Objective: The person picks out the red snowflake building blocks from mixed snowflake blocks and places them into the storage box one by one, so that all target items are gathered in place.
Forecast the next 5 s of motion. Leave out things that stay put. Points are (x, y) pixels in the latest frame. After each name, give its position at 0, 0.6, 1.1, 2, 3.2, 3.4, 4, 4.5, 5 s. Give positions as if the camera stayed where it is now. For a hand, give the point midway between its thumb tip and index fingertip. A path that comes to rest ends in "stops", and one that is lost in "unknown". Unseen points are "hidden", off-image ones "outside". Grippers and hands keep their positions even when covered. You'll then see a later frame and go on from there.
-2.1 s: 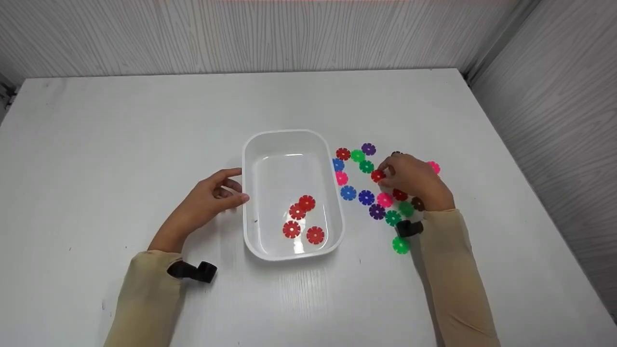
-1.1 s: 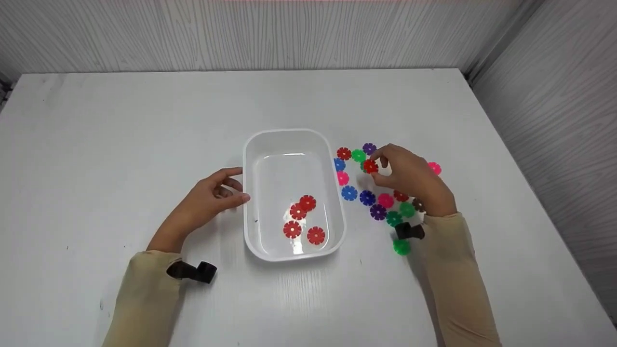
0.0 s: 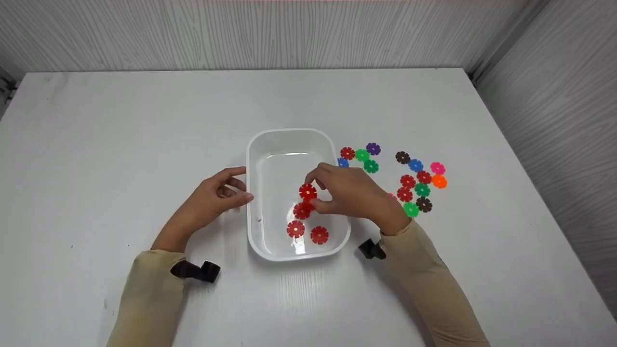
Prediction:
red snowflake block: (308, 192) (273, 223) (270, 228) stops
red snowflake block: (408, 181) (408, 181) (408, 181) (408, 181) (408, 181) (407, 180) (403, 178) (399, 173) (396, 172)
right hand: (307, 192) (272, 219) (269, 226) (349, 157) (408, 174) (406, 175) (402, 173) (397, 171) (394, 171)

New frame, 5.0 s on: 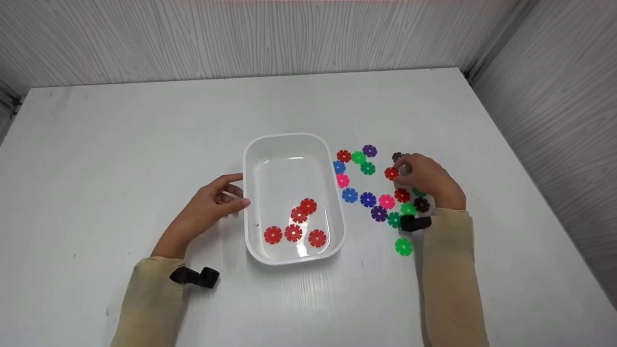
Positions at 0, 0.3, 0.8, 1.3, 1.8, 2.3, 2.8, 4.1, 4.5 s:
red snowflake block: (391, 173) (391, 173) (389, 174) (387, 173) (387, 172) (386, 172) (388, 172) (368, 164) (358, 165)
right hand: (391, 172) (387, 171) (386, 174) (384, 174) (385, 172) (384, 173) (384, 174) (366, 165) (357, 164)

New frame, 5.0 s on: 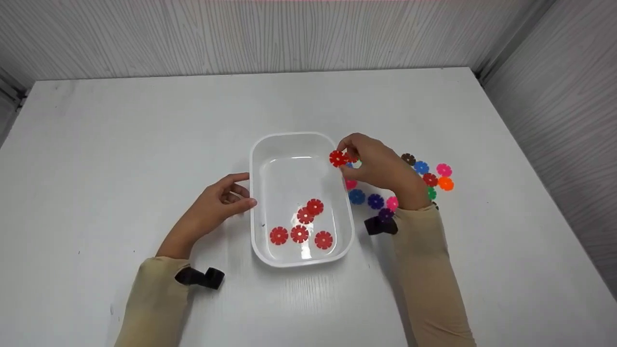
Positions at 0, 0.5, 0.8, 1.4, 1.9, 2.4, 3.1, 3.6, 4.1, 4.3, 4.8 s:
red snowflake block: (337, 158) (315, 186) stops
right hand: (336, 158) (324, 158) (340, 154) (383, 144) (421, 153) (432, 168) (430, 175) (426, 178) (427, 178) (426, 178) (427, 170)

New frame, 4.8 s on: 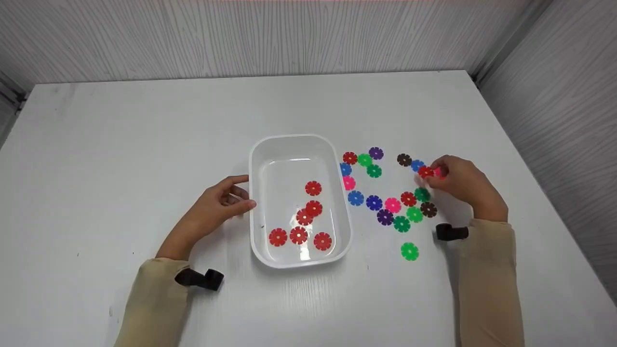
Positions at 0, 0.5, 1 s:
red snowflake block: (425, 172) (404, 166) (369, 164)
right hand: (424, 172) (404, 168) (369, 165)

